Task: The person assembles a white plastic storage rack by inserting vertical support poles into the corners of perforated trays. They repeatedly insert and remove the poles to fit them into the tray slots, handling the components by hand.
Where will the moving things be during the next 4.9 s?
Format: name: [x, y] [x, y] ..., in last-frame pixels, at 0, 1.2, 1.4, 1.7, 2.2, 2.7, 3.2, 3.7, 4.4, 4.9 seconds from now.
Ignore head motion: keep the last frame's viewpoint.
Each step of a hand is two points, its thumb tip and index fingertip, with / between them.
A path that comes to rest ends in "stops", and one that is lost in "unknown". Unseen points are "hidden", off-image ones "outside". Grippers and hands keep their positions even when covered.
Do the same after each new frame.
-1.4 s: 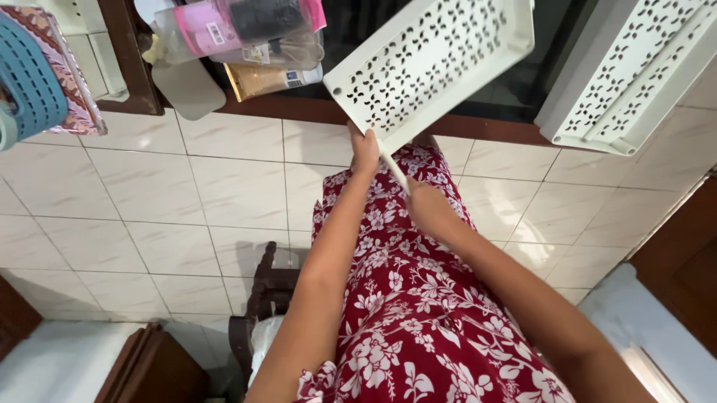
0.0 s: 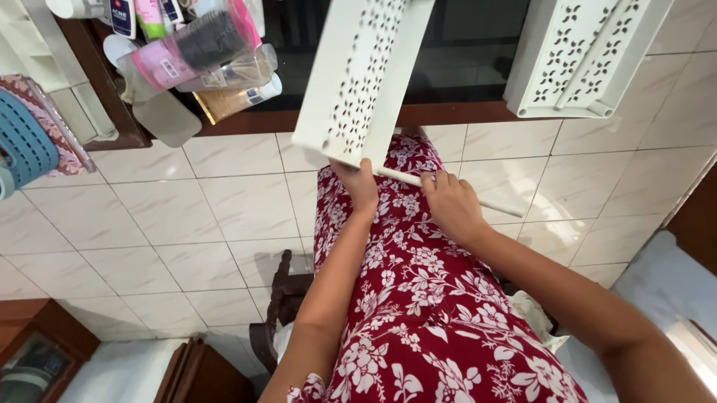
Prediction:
white perforated plastic tray: [364, 67] [367, 77] [349, 73] [364, 72] [400, 77] [386, 64] [393, 82] [385, 81] [384, 69] [383, 72]
white plastic support pole: [446, 191] [457, 205] [491, 203] [496, 209] [465, 223] [377, 242] [333, 206] [312, 169] [318, 158] [333, 160]
left hand: [364, 162]/[335, 144] [367, 172]/[337, 157] [367, 170]/[347, 155] [373, 176]/[347, 161] [378, 183]/[345, 159] [325, 162]/[315, 132] [309, 131]/[311, 110] [310, 116]/[304, 88] [299, 115]/[302, 99] [296, 142]/[304, 136]
right hand: [428, 193]/[428, 177] [415, 193]/[429, 199] [439, 191]/[446, 178] [430, 196]/[451, 193] [419, 213]/[441, 230] [499, 98]/[515, 83] [489, 103]/[495, 92] [467, 111]/[472, 96] [462, 101]/[468, 87] [514, 94]/[513, 82]

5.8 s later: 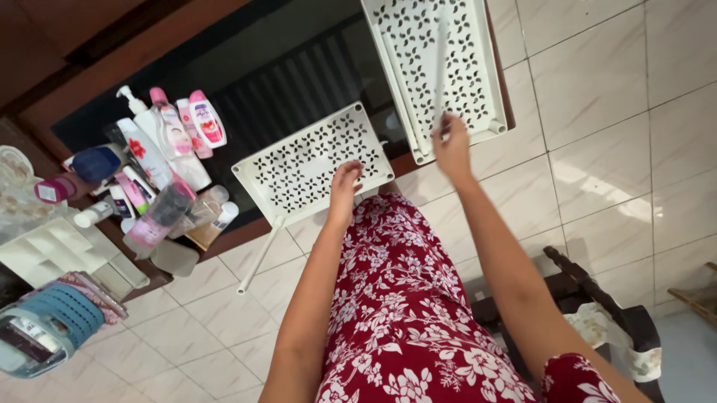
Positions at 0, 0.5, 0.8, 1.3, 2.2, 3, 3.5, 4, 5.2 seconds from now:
white perforated plastic tray: [314, 165] [314, 165] [314, 165] [314, 165] [314, 165] [314, 165] [314, 165] [288, 180] [269, 176]
white plastic support pole: [260, 256] [260, 256] [260, 256] [260, 256] [260, 256] [260, 256] [260, 256] [214, 282] hidden
white plastic support pole: [440, 73] [375, 172] [350, 192] [359, 249] [389, 229] [387, 216] [391, 215] [403, 234] [405, 256]
left hand: [354, 171]/[359, 164] [352, 145]/[345, 114] [319, 163]/[315, 140] [330, 182]/[335, 173] [347, 200]/[359, 178] [344, 200]/[363, 185] [349, 200]/[359, 181] [345, 204]/[352, 199] [311, 230]/[279, 212]
right hand: [435, 130]/[442, 119] [393, 215]/[391, 199] [382, 239]/[377, 221] [358, 266]/[359, 236] [377, 210]/[378, 191] [364, 198]/[379, 196] [371, 192]/[380, 195] [382, 210]/[385, 200] [350, 270]/[357, 260]

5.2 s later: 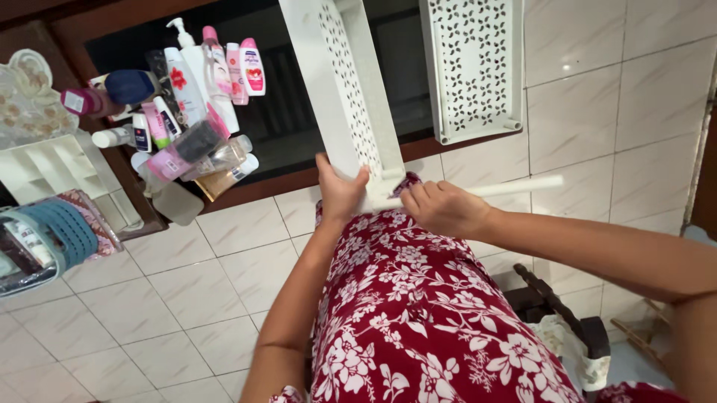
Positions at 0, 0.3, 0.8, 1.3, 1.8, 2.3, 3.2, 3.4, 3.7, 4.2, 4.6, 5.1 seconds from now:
white perforated plastic tray: [347, 95] [342, 117] [363, 123] [342, 121] [342, 126] [343, 122] [323, 125] [346, 122] [328, 117] [381, 129] [401, 145] [380, 162]
white plastic support pole: hidden hidden hidden hidden hidden hidden hidden hidden [361, 52] [356, 9] [447, 23] [468, 49]
white plastic support pole: [470, 193] [487, 209] [449, 254] [510, 218] [503, 225] [477, 225] [496, 215] [480, 232] [525, 250] [380, 188] [326, 162] [295, 167]
left hand: [367, 167]/[334, 147] [378, 198]/[320, 160] [391, 223]/[345, 160] [382, 198]/[314, 136] [402, 222]/[327, 164] [379, 196]/[316, 128] [386, 219]/[311, 161] [388, 218]/[322, 154] [341, 203]/[292, 150] [335, 188]/[336, 150] [335, 162]/[348, 142] [269, 137]/[314, 134]
right hand: [410, 205]/[419, 195] [420, 235]/[441, 218] [407, 267]/[433, 263] [455, 229]/[465, 218] [454, 260]/[470, 237] [426, 239]/[441, 223] [427, 260]/[456, 242] [417, 258]/[445, 249] [415, 277]/[422, 233] [480, 159]/[484, 138] [481, 115]/[476, 131] [454, 159]/[447, 162]

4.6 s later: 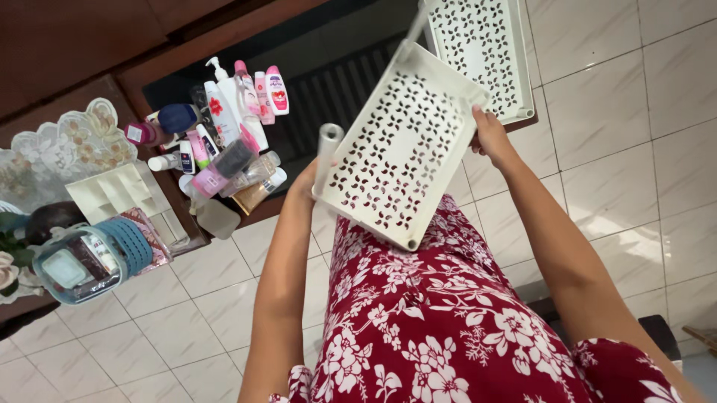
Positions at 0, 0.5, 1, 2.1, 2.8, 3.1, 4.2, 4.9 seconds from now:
white perforated plastic tray: [400, 146] [384, 164] [368, 147] [358, 149] [350, 149] [338, 161] stops
white plastic support pole: [418, 22] [447, 43] [440, 57] [429, 92] [413, 93] [390, 110] stops
white plastic support pole: [325, 160] [297, 169] [250, 126] [256, 132] [253, 140] [247, 157] stops
white plastic support pole: [431, 71] [431, 71] [431, 71] [431, 71] [431, 71] [431, 71] [431, 71] [459, 132]
left hand: [336, 163]/[350, 146] [278, 146]/[319, 142] [304, 181]/[295, 177] [313, 185]/[308, 183] [315, 187]/[290, 195] [351, 184]/[324, 178] [394, 171]/[384, 153] [416, 174]/[417, 160]
right hand: [475, 110]/[473, 127] [456, 157]/[449, 160] [422, 159]/[421, 163] [399, 160]/[401, 161] [427, 148]/[431, 147] [461, 135]/[462, 140] [439, 128]/[445, 117] [429, 159]/[430, 146]

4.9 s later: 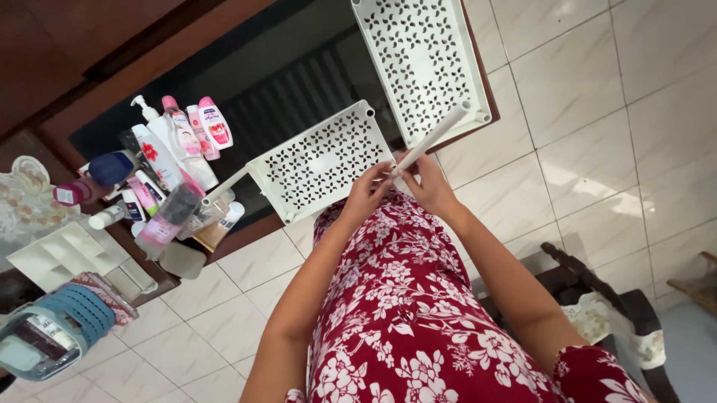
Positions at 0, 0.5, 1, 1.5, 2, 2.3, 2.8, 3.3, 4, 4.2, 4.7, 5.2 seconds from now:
white perforated plastic tray: [323, 162] [323, 162] [323, 162] [323, 162] [323, 162] [323, 162] [323, 162] [323, 162] [309, 175] [316, 186] [284, 151] [299, 203]
white plastic support pole: [367, 110] [367, 110] [367, 110] [367, 110] [367, 110] [367, 110] [367, 110] [367, 110] [364, 130] [389, 136] [395, 179] [397, 293]
white plastic support pole: [226, 185] [226, 185] [226, 185] [226, 185] [226, 185] [226, 185] [226, 185] [226, 185] [193, 184] [203, 160] [241, 177] [306, 205]
white plastic support pole: [428, 140] [429, 194] [378, 228] [376, 228] [391, 214] [388, 210] [391, 206] [387, 195] [397, 214] [409, 233] [390, 250] [396, 257]
left hand: [390, 182]/[389, 167] [373, 226]/[377, 217] [308, 203]/[314, 200] [340, 186]/[342, 185] [363, 195]/[361, 186] [364, 188]/[367, 181] [369, 186]/[372, 181] [373, 185]/[374, 182] [354, 201]/[341, 200] [358, 224]/[343, 221] [332, 234]/[320, 236] [332, 254]/[311, 265]
right hand: [400, 171]/[400, 157] [391, 223]/[391, 208] [429, 251]/[425, 240] [378, 240]/[376, 235] [395, 223]/[395, 200] [391, 218]/[392, 197] [396, 216]/[396, 195] [385, 204]/[390, 189] [386, 208]/[386, 215] [396, 226]/[398, 234] [367, 250]/[369, 256] [382, 265]/[360, 253]

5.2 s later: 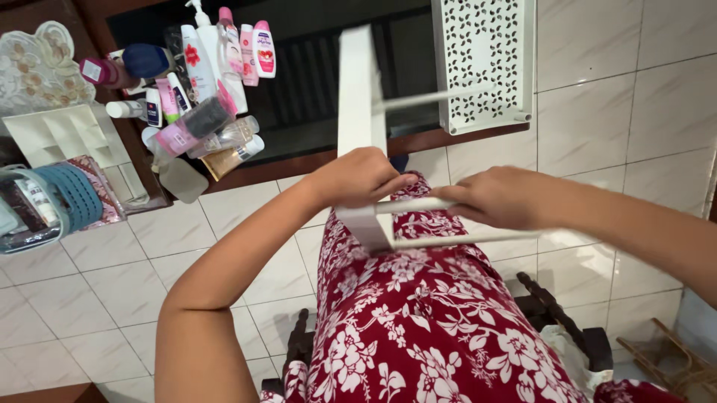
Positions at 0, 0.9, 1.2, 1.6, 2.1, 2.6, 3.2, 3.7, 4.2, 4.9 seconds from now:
white perforated plastic tray: [363, 134] [323, 146] [345, 197] [350, 196] [344, 196] [363, 212] [373, 224] [373, 222] [360, 220] [357, 224]
white plastic support pole: [470, 238] [469, 212] [566, 172] [576, 174] [587, 175] [599, 177] [513, 276] [489, 281] [601, 174] [578, 150]
white plastic support pole: [435, 97] [366, 47] [379, 86] [380, 91] [374, 93] [382, 102] [393, 116] [382, 115] [380, 103] [366, 97]
white plastic support pole: [482, 199] [531, 196] [562, 202] [564, 200] [557, 178] [568, 185] [549, 169] [562, 163] [558, 173] [543, 167]
left hand: [413, 180]/[377, 192] [385, 249]/[361, 220] [403, 272]/[383, 253] [402, 266]/[382, 249] [400, 270]/[372, 250] [418, 275]/[387, 265] [408, 275]/[381, 269] [420, 275]/[388, 270] [416, 280]/[387, 277] [406, 277]/[378, 280]
right hand: [460, 206]/[433, 192] [478, 231]/[464, 218] [498, 246]/[519, 219] [493, 276]/[529, 243] [472, 257]/[499, 216] [501, 282]/[534, 249] [489, 242]/[503, 209] [510, 267]/[523, 219] [463, 276]/[496, 239] [464, 242]/[462, 220]

